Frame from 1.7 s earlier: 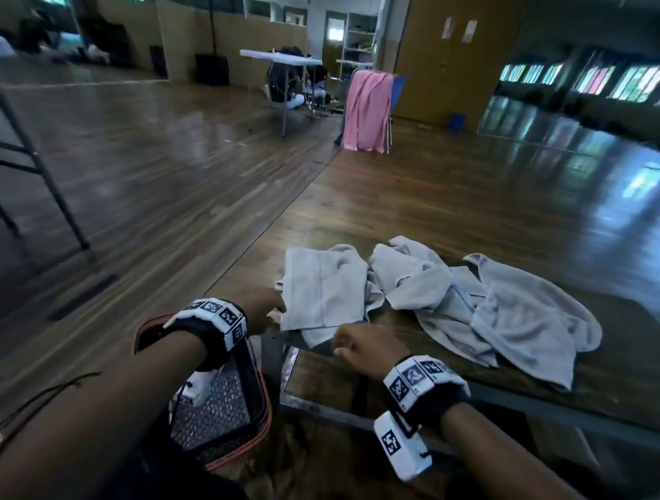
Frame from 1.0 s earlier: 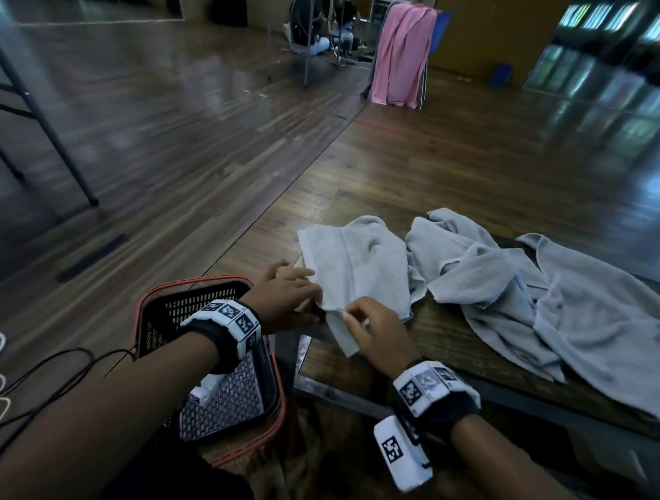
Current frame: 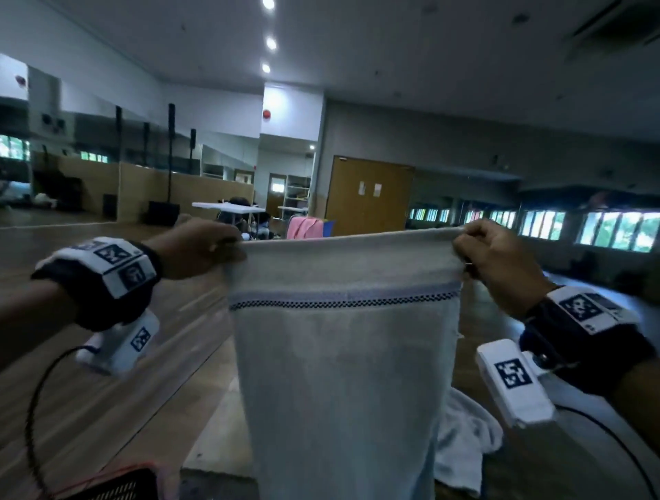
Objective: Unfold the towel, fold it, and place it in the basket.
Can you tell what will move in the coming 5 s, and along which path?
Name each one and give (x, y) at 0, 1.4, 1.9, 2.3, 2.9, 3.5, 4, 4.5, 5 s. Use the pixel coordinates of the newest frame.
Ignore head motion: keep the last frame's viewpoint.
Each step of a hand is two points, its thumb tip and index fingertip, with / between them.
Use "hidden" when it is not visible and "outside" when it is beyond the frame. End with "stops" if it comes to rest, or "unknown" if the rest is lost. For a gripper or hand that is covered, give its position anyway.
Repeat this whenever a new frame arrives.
white towel with checkered stripe: (345, 371) (328, 307) (300, 455) (301, 457) (297, 481) (298, 494) (304, 477) (313, 479) (313, 481)
left hand: (243, 253)/(236, 253) (243, 188)/(245, 187) (220, 415)/(221, 416) (228, 489)/(234, 471) (234, 483)/(241, 461) (252, 444)/(251, 441) (265, 448)/(260, 440) (255, 459)/(249, 448) (252, 442)/(250, 438)
right hand: (452, 238)/(451, 238) (439, 210)/(435, 218) (382, 419)/(379, 422) (357, 487)/(352, 483) (358, 498)/(355, 494) (362, 455)/(359, 454) (364, 445)/(361, 445) (376, 441)/(372, 439) (381, 447)/(377, 446)

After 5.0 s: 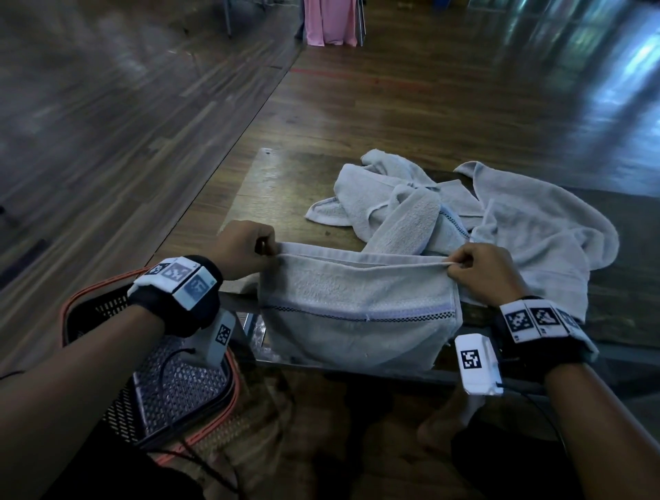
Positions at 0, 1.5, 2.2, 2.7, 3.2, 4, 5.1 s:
white towel with checkered stripe: (359, 307) (352, 339) (383, 269) (354, 315) (349, 299) (343, 358) (331, 265)
left hand: (273, 261)/(268, 259) (244, 292)/(248, 293) (154, 82)/(161, 101) (238, 303)/(235, 307) (262, 265)/(268, 253) (241, 314)/(252, 309) (278, 309)/(273, 287)
right hand: (452, 267)/(446, 265) (473, 324)/(470, 321) (657, 177)/outside (475, 326)/(473, 327) (442, 280)/(442, 271) (459, 342)/(452, 333) (374, 313)/(385, 297)

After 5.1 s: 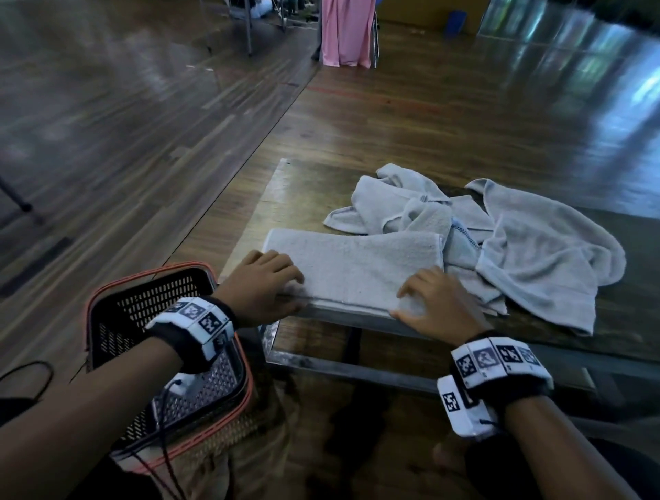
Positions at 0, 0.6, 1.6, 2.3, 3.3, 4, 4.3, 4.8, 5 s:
white towel with checkered stripe: (353, 268) (353, 270) (351, 276) (319, 283) (303, 257) (319, 263) (350, 264) (341, 278) (337, 281)
left hand: (301, 306)/(297, 286) (315, 304)/(305, 304) (263, 285)/(243, 274) (260, 270)/(255, 280) (293, 310)/(297, 299) (306, 242)/(309, 221) (353, 258)/(357, 229) (325, 249)/(315, 244) (307, 247)/(297, 254)
right hand: (392, 316)/(402, 301) (385, 311)/(393, 313) (409, 279)/(425, 254) (281, 223)/(289, 221) (353, 247)/(351, 247) (351, 254)/(357, 242) (379, 253)/(378, 224) (386, 273)/(393, 263) (373, 240)/(375, 243)

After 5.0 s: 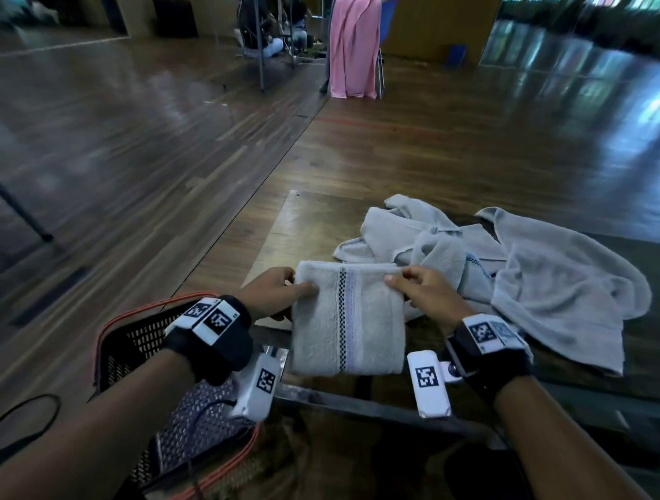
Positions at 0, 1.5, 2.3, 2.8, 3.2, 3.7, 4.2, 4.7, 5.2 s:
white towel with checkered stripe: (348, 318) (340, 317) (341, 321) (316, 469) (196, 486) (183, 390) (191, 375) stops
left hand: (317, 283)/(306, 289) (328, 290)/(330, 267) (310, 309)/(296, 320) (266, 493)/(275, 463) outside/(138, 499) (147, 404)/(150, 400) (162, 386)/(152, 377) (181, 373)/(168, 359) (125, 376)/(115, 385)
right hand: (383, 275)/(385, 278) (349, 309)/(356, 282) (367, 316)/(373, 327) (365, 481)/(359, 443) (243, 464)/(240, 439) (212, 374)/(209, 376) (213, 363)/(219, 351) (197, 374)/(204, 352) (167, 376)/(187, 375)

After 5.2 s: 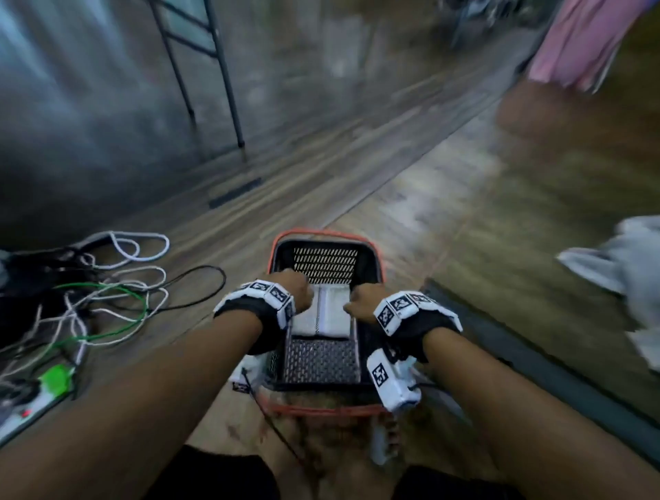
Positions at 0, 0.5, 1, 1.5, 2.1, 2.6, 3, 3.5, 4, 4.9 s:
white towel with checkered stripe: outside outside outside outside outside hidden hidden hidden hidden (655, 395)
left hand: (312, 287)/(298, 290) outside/(595, 189) outside/(639, 323) outside outside unknown
right hand: (345, 304)/(361, 311) outside outside outside unknown

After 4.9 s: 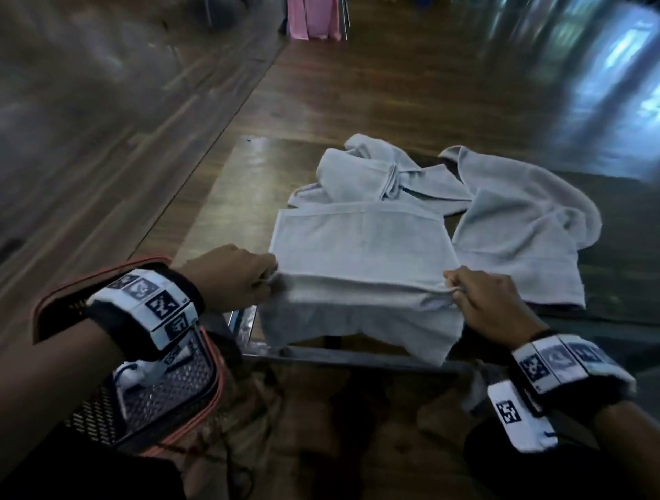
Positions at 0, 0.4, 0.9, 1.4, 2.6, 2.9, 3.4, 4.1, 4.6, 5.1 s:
white towel with checkered stripe: (361, 278) (357, 291) (357, 289) (361, 300) (363, 364) (405, 188) (354, 288) (352, 274) (361, 220) (355, 241)
left hand: (271, 285)/(267, 274) (272, 245)/(266, 242) (271, 250)/(260, 245) (271, 253)/(268, 251) (204, 212)/(207, 216) (148, 98)/(141, 87) (246, 278)/(243, 275) (264, 232)/(262, 230) (257, 228)/(259, 224) (287, 255)/(271, 256)
right hand: (455, 294)/(450, 288) (455, 257)/(450, 254) (452, 256)/(459, 258) (441, 259)/(439, 256) (560, 258)/(554, 256) outside (471, 294)/(461, 285) (443, 238)/(437, 234) (465, 253)/(463, 240) (430, 270)/(434, 266)

